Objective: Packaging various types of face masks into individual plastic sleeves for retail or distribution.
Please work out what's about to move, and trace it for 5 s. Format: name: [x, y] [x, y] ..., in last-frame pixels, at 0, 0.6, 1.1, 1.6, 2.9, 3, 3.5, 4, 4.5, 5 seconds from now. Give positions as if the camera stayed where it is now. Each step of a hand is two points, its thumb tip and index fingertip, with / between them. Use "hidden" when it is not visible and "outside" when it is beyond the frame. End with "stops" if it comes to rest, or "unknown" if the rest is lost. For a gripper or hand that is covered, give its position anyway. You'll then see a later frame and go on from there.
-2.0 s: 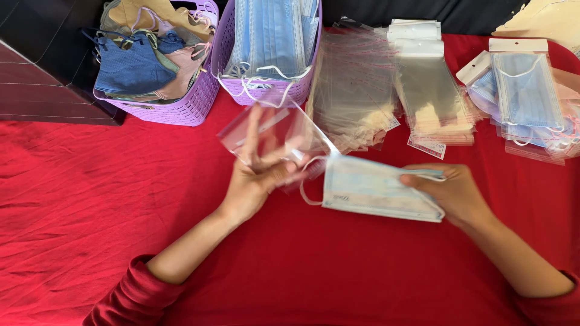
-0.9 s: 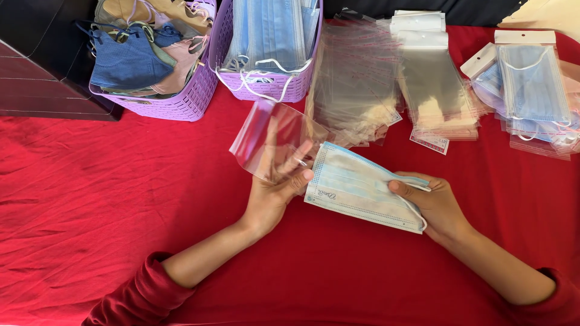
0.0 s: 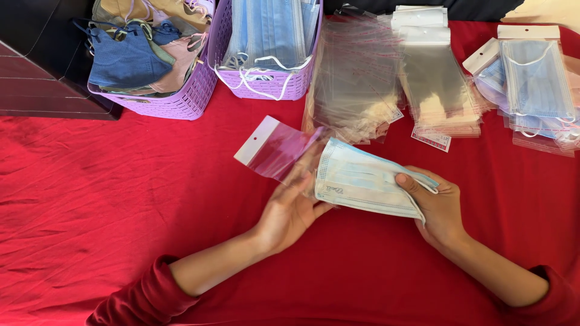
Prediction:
pale blue-white surgical mask: [372, 181] [369, 178] [368, 178] [363, 181] [341, 173] [342, 174] [345, 177] [354, 176] [354, 182] [348, 177]
clear sleeve with white header: [290, 156] [293, 152] [293, 151] [296, 154] [326, 167] [327, 168] [324, 170] [324, 167] [340, 179] [337, 174]
left hand: [309, 174]/[319, 142] [315, 177]/[314, 139] [324, 187]/[299, 127] [333, 192]/[296, 125] [337, 189]/[338, 169] [350, 200]/[350, 181] [362, 209]/[365, 194] [364, 201]/[361, 175] [377, 213]/[376, 196] [366, 207]/[362, 183]
right hand: [396, 176]/[402, 167] [399, 177]/[407, 166] [397, 177]/[406, 166] [392, 180]/[401, 172] [385, 190]/[383, 185] [384, 190]/[381, 187] [386, 188]/[382, 185] [389, 186]/[389, 179] [385, 189]/[388, 180] [388, 193]/[391, 184]

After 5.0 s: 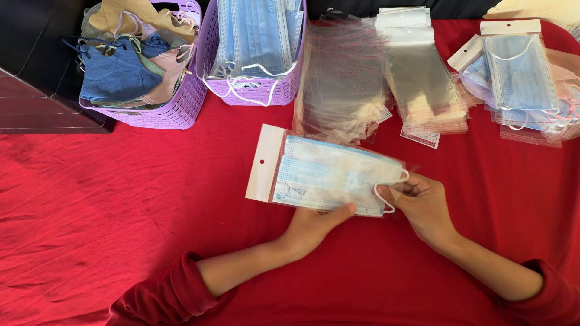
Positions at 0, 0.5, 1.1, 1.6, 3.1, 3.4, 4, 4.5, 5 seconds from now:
pale blue-white surgical mask: [337, 177] [340, 178] [535, 87] [524, 88] stops
clear sleeve with white header: [326, 174] [330, 176] [527, 84] [518, 84] stops
blue surgical mask: [259, 34] [259, 34] [259, 34] [259, 34] [304, 88] [340, 206] stops
clear sleeve with white header: hidden hidden hidden hidden [430, 80] [430, 80] [429, 90] [431, 97] [435, 111]
left hand: [357, 205]/[352, 182] [355, 211]/[350, 178] [371, 264]/[385, 231] [365, 257]/[379, 226] [277, 114]/[273, 79] [321, 214]/[329, 176] [322, 217]/[331, 188] [320, 215]/[323, 196] [321, 198]/[327, 198]
right hand: [379, 190]/[382, 182] [388, 186]/[388, 180] [541, 100]/outside [480, 119]/[526, 89] [367, 212]/[355, 182] [390, 184]/[380, 176] [433, 134]/[451, 134] [437, 140]/[445, 137] [459, 131]/[449, 137]

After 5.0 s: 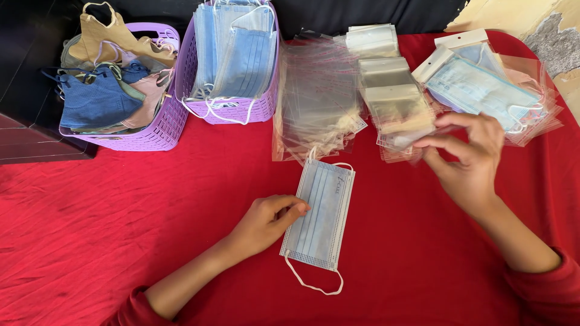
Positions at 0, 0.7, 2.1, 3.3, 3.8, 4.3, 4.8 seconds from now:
clear sleeve with white header: [401, 120] [342, 183] [289, 141] [279, 154] [289, 150] [251, 164] [233, 159]
left hand: [303, 209]/[310, 208] [323, 182]/[333, 191] [270, 163]/[244, 120] [293, 174]/[287, 149] [297, 180]/[321, 177] [283, 170]/[289, 156] [273, 164]/[276, 144]
right hand: [427, 136]/[417, 143] [356, 220]/[346, 226] [345, 161]/[343, 161] [328, 153]/[322, 140] [344, 161]/[338, 157] [329, 181]/[334, 158] [340, 184]/[337, 178]

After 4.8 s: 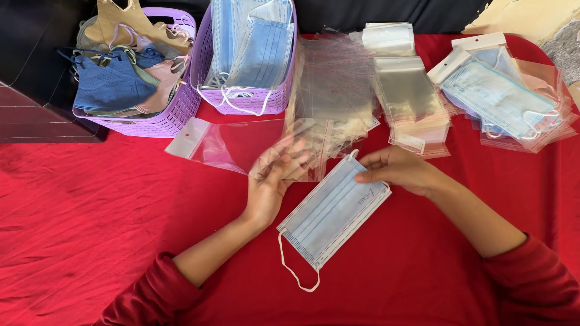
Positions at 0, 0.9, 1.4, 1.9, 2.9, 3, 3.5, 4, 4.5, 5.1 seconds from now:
blue surgical mask: [333, 212] [390, 151] [404, 141] [379, 165] [374, 171] [374, 174] [372, 179] [373, 177] [367, 174] [370, 171]
clear sleeve with white header: [249, 148] [249, 148] [258, 149] [269, 154] [246, 149] [246, 146] [254, 155] [260, 152] [274, 156] [270, 157]
left hand: [287, 156]/[291, 136] [288, 159]/[288, 133] [287, 157]/[285, 132] [295, 163]/[290, 135] [293, 162]/[290, 134] [289, 160]/[288, 135] [293, 156]/[290, 133] [296, 157]/[294, 137] [317, 172]/[314, 150] [322, 193]/[299, 135]
right hand: [352, 180]/[348, 174] [428, 139]/[428, 126] [446, 133]/[453, 140] [419, 161]/[421, 162] [411, 164]/[408, 158] [407, 164]/[403, 161] [404, 163]/[405, 165] [406, 161]/[403, 155] [398, 165]/[400, 161] [410, 162]/[411, 165]

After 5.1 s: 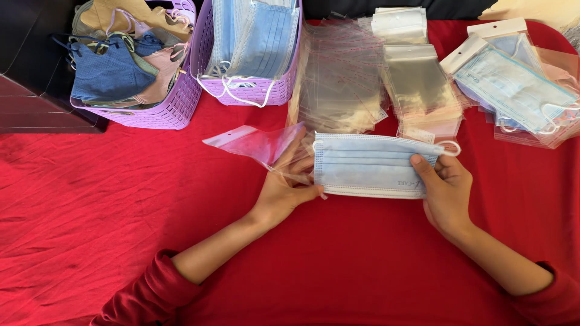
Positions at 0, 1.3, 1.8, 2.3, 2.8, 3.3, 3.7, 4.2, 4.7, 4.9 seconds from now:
blue surgical mask: [374, 166] [363, 175] [354, 166] [357, 165] [336, 175] [333, 163] [334, 160] [341, 157] [326, 151] [326, 148]
clear sleeve with white header: [270, 151] [279, 160] [282, 164] [276, 150] [313, 170] [315, 156] [320, 154] [328, 151] [314, 147] [316, 146]
left hand: [323, 190]/[301, 128] [326, 180]/[318, 143] [309, 179]/[316, 165] [312, 164]/[308, 134] [360, 196]/[351, 178] [331, 182]/[325, 157] [329, 179]/[327, 153] [338, 178]/[328, 153] [329, 174]/[328, 153] [327, 170]/[327, 149]
right hand: [417, 157]/[418, 160] [391, 168]/[396, 163] [391, 170]/[390, 163] [395, 168]/[393, 157] [381, 181]/[376, 176] [380, 182]/[371, 177] [380, 185]/[371, 176] [385, 183]/[380, 173] [390, 179]/[383, 169] [415, 159]/[401, 145]

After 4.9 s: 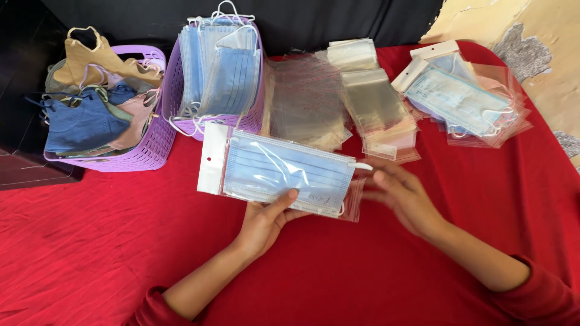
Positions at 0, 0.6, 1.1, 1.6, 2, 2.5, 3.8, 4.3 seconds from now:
blue surgical mask: [288, 173] [465, 80] [454, 95] stops
clear sleeve with white header: [279, 172] [461, 74] [451, 92] stops
navy blue contoured mask: [82, 124] [82, 124] [82, 124] [86, 111] [84, 111] [242, 177] [331, 214] [352, 209]
wide clear plastic sleeve: hidden hidden hidden hidden hidden hidden [293, 134] [273, 190]
left hand: [295, 192]/[294, 172] [338, 261]/[354, 232] [332, 259]/[341, 242] [96, 139]/[81, 122] [108, 132]/[67, 147] [257, 177]/[253, 180] [282, 156]/[259, 113] [250, 183]/[259, 175]
right hand: [374, 173]/[362, 161] [491, 101]/[497, 119] [358, 189]/[352, 164] [337, 243]/[317, 214] [337, 243]/[316, 213] [339, 236]/[323, 211] [342, 214]/[338, 208] [367, 202]/[363, 199]

